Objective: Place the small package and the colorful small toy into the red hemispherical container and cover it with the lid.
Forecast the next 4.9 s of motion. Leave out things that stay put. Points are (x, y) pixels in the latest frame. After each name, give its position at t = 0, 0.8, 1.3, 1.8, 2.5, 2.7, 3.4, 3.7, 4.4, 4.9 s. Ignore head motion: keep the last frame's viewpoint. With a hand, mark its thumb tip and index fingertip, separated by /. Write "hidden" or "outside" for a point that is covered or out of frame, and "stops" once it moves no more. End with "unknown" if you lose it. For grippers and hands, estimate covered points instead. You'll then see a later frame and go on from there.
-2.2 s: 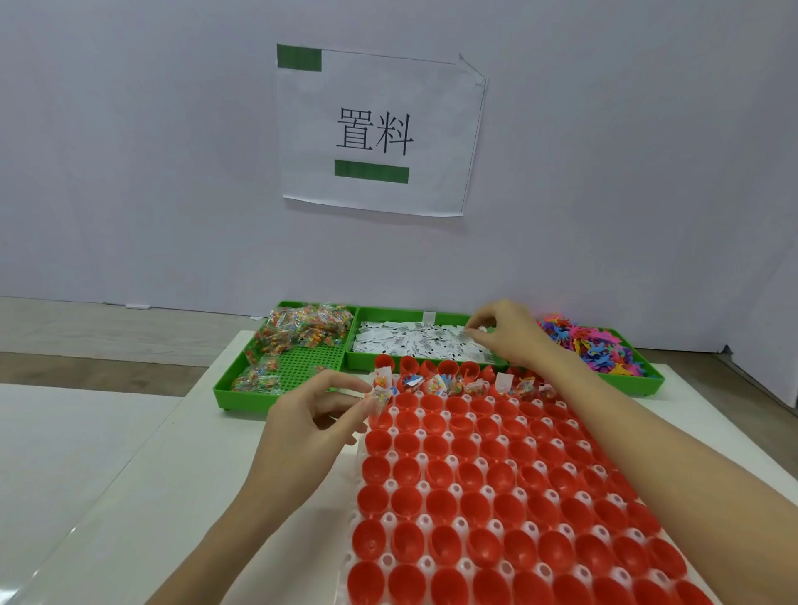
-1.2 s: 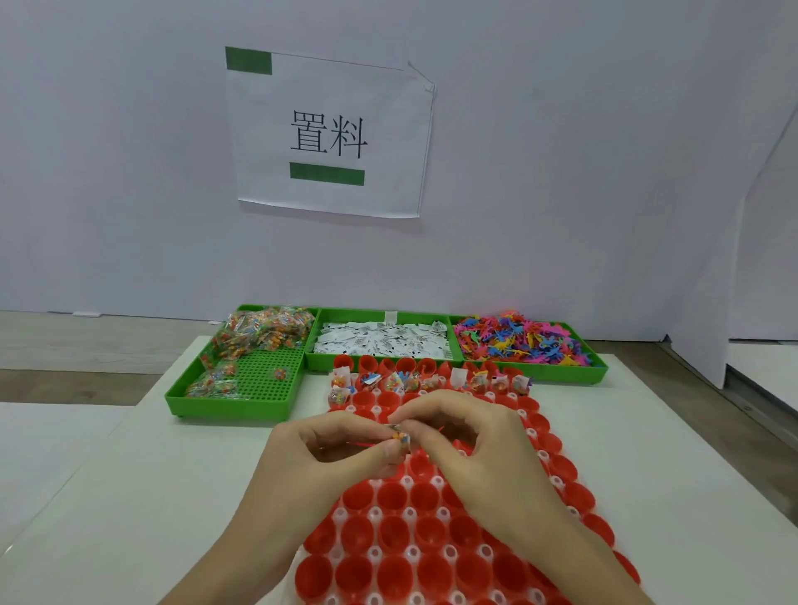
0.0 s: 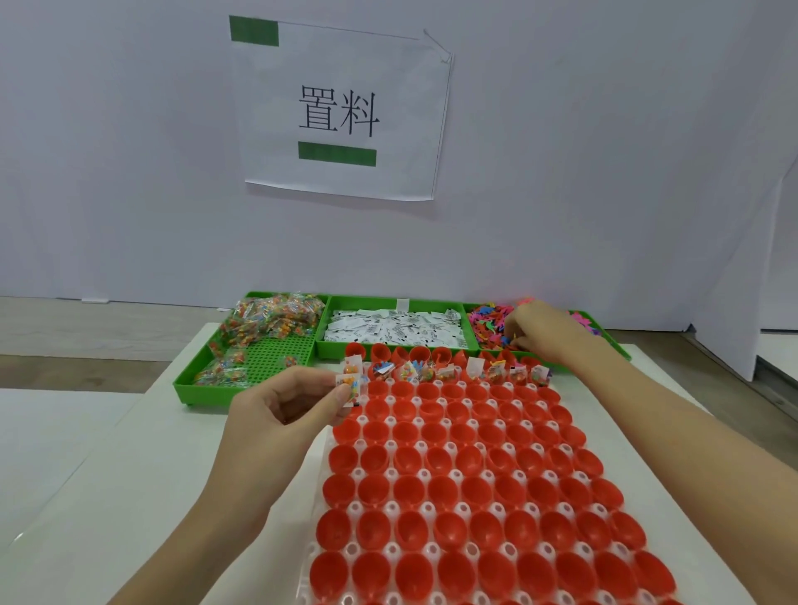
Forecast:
small clear packet of colorful candy: (349, 387) (350, 390) (424, 442) (434, 447) (393, 370) (388, 350) (377, 383) stops
small white paper slip: (349, 389) (351, 392) (424, 443) (435, 449) (393, 372) (390, 351) (377, 384) stops
small blue plastic toy: hidden (508, 320) (441, 422) (439, 441) hidden hidden hidden hidden (380, 388) (380, 388)
left hand: (347, 391)/(347, 382) (352, 394)/(350, 388) (421, 450)/(420, 444) (431, 450)/(426, 439) (391, 380)/(386, 367) (383, 356)/(384, 351) (377, 381)/(375, 376) (381, 378)/(378, 378) (369, 368)/(374, 367) (278, 371)/(277, 374)
right hand: (518, 339)/(512, 339) (509, 320)/(511, 324) (439, 449)/(448, 441) (437, 452)/(444, 444) (397, 373)/(395, 353) (391, 353)/(389, 347) (378, 388)/(379, 379) (380, 385)/(376, 381) (409, 347)/(411, 364) (526, 372)/(513, 394)

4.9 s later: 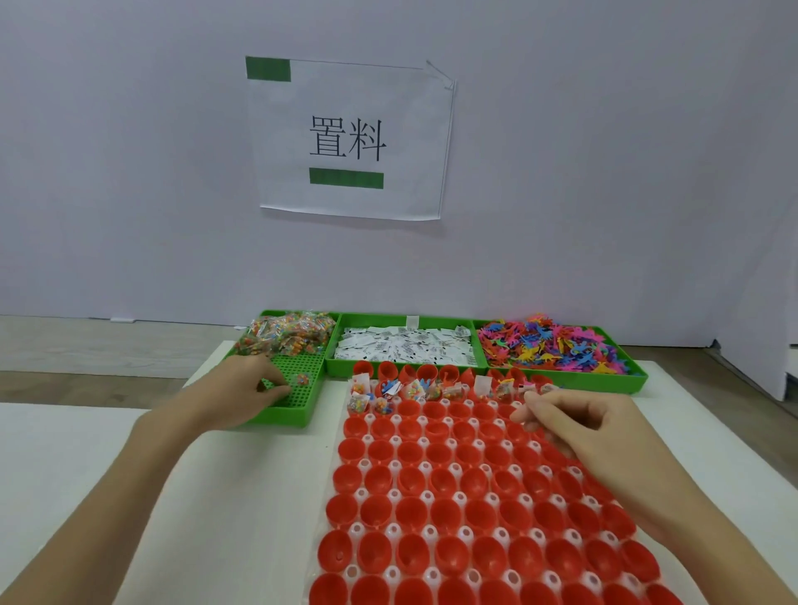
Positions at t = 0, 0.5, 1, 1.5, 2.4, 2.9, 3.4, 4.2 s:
small clear packet of colorful candy: hidden (275, 396) (354, 342) (320, 408) (321, 403) (321, 405) (327, 405) (415, 480)
small white paper slip: hidden hidden hidden hidden hidden hidden (446, 334) (438, 485)
left hand: (287, 389)/(287, 392) (275, 395)/(285, 394) (343, 350)/(363, 342) (318, 419)/(334, 408) (317, 409)/(321, 398) (319, 412)/(325, 401) (327, 410)/(330, 400) (416, 488)/(414, 459)
right hand: (528, 392)/(515, 415) (554, 385)/(537, 405) (582, 373)/(564, 394) (555, 390)/(538, 396) (440, 362)/(445, 358) (447, 364)/(451, 365) (443, 331)/(447, 328) (439, 467)/(424, 470)

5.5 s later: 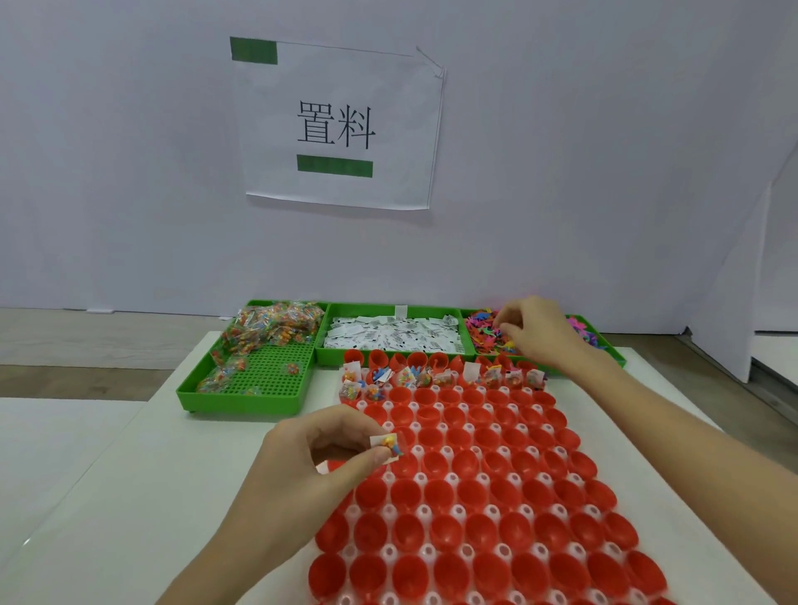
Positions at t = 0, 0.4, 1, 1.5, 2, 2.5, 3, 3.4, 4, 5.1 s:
small clear packet of colorful candy: (388, 447) (371, 430) (377, 437) (403, 455) (413, 474) (423, 460) (405, 396) (402, 388) hidden (401, 392)
small white paper slip: (384, 448) (368, 432) (375, 438) (402, 457) (411, 474) (424, 458) (405, 396) (402, 388) hidden (407, 389)
small yellow plastic toy: hidden hidden (512, 318) (448, 421) (415, 468) (425, 453) (410, 391) hidden hidden hidden
left hand: (390, 455)/(386, 440) (372, 443)/(369, 429) (375, 448)/(373, 434) (403, 465)/(394, 444) (412, 478)/(401, 457) (411, 475)/(415, 453) (402, 401)/(402, 398) (398, 384)/(402, 385) (396, 388)/(408, 387) (402, 376)/(404, 374)
right hand: (506, 324)/(497, 326) (512, 344)/(503, 342) (513, 316)/(513, 315) (453, 409)/(444, 409) (423, 466)/(403, 462) (426, 462)/(418, 450) (410, 402)/(409, 391) (403, 381)/(402, 377) (396, 392)/(401, 388) (449, 340)/(442, 363)

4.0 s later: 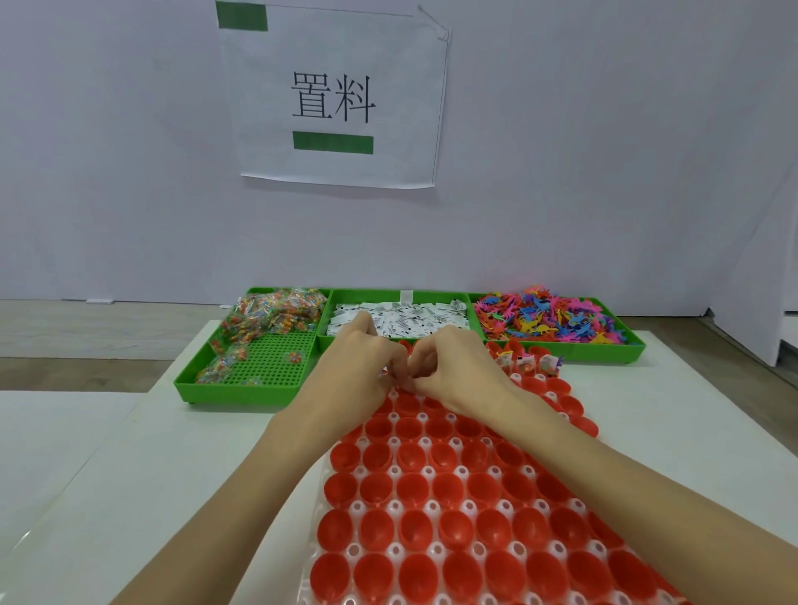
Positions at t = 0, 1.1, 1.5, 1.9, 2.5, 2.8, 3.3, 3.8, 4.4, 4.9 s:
small clear packet of colorful candy: hidden hidden hidden hidden hidden (258, 330) (395, 404) (366, 389) stops
left hand: (401, 377)/(415, 375) (407, 365)/(410, 362) (307, 323)/(308, 324) (248, 369)/(234, 361) (215, 367)/(223, 362) (253, 338)/(247, 339) (395, 416)/(390, 411) (364, 400)/(365, 382) (357, 395)/(352, 391) (359, 399)/(354, 393)
right hand: (402, 381)/(407, 377) (457, 326)/(450, 350) (510, 358)/(490, 380) (534, 356)/(502, 377) (520, 359)/(505, 386) (522, 357)/(505, 384) (514, 365)/(500, 385) (455, 311)/(454, 313) (463, 325)/(462, 328) (443, 308)/(449, 310)

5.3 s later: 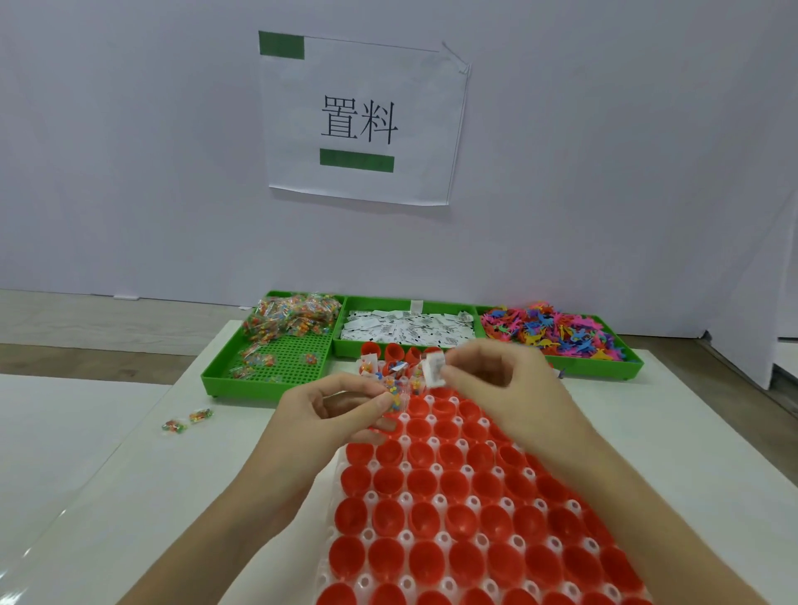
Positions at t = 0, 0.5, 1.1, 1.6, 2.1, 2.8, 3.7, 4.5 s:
small clear packet of colorful candy: (393, 397) (427, 416) (417, 418) (410, 417) (405, 413) (432, 436) (431, 438) (442, 380)
small white paper slip: (434, 369) (433, 410) (415, 422) (409, 421) (404, 416) (433, 437) (431, 431) (442, 380)
left hand: (392, 399)/(388, 398) (421, 424)/(420, 418) (414, 416)/(415, 399) (404, 418)/(407, 402) (399, 411)/(403, 396) (429, 440)/(424, 423) (425, 442)/(422, 417) (446, 378)/(443, 375)
right hand: (442, 374)/(438, 369) (443, 416)/(436, 413) (486, 356)/(470, 354) (493, 328)/(490, 323) (496, 314)/(505, 316) (447, 424)/(442, 421) (440, 445)/(433, 434) (445, 384)/(448, 378)

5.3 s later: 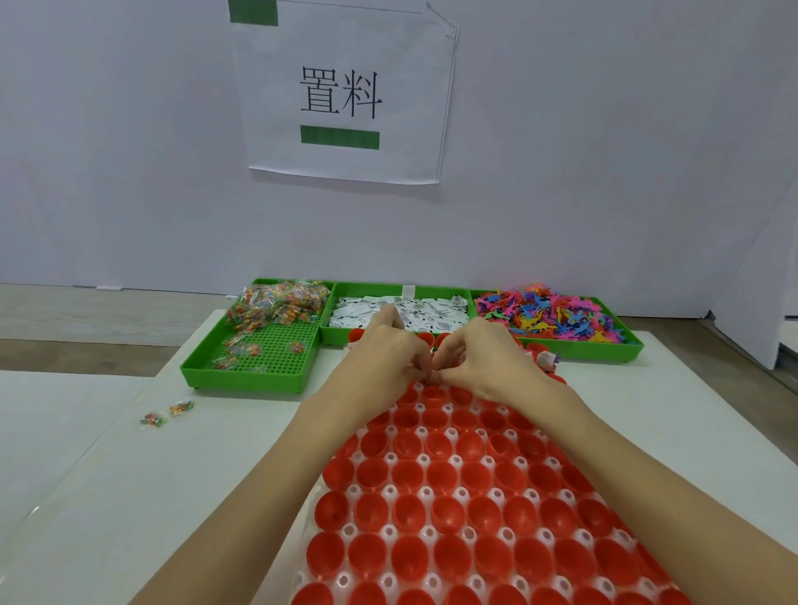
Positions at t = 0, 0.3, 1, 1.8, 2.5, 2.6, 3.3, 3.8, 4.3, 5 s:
small clear packet of colorful candy: (295, 348) (295, 348) (295, 348) (295, 348) (295, 348) (295, 348) (295, 348) (300, 351) (336, 276) (362, 368)
left hand: (426, 369)/(433, 369) (426, 365)/(430, 367) (413, 345)/(419, 347) (374, 315)/(383, 318) (377, 298)/(378, 302) (377, 298)/(378, 301) (291, 348)/(289, 332) (296, 355)/(306, 347) (329, 280)/(339, 276) (356, 391)/(370, 372)
right hand: (430, 374)/(431, 369) (431, 370)/(428, 366) (437, 362)/(435, 360) (414, 346)/(399, 349) (403, 356)/(404, 352) (402, 356)/(402, 352) (437, 329)/(428, 355) (485, 361)/(469, 390) (503, 353)/(488, 384) (479, 351)/(464, 356)

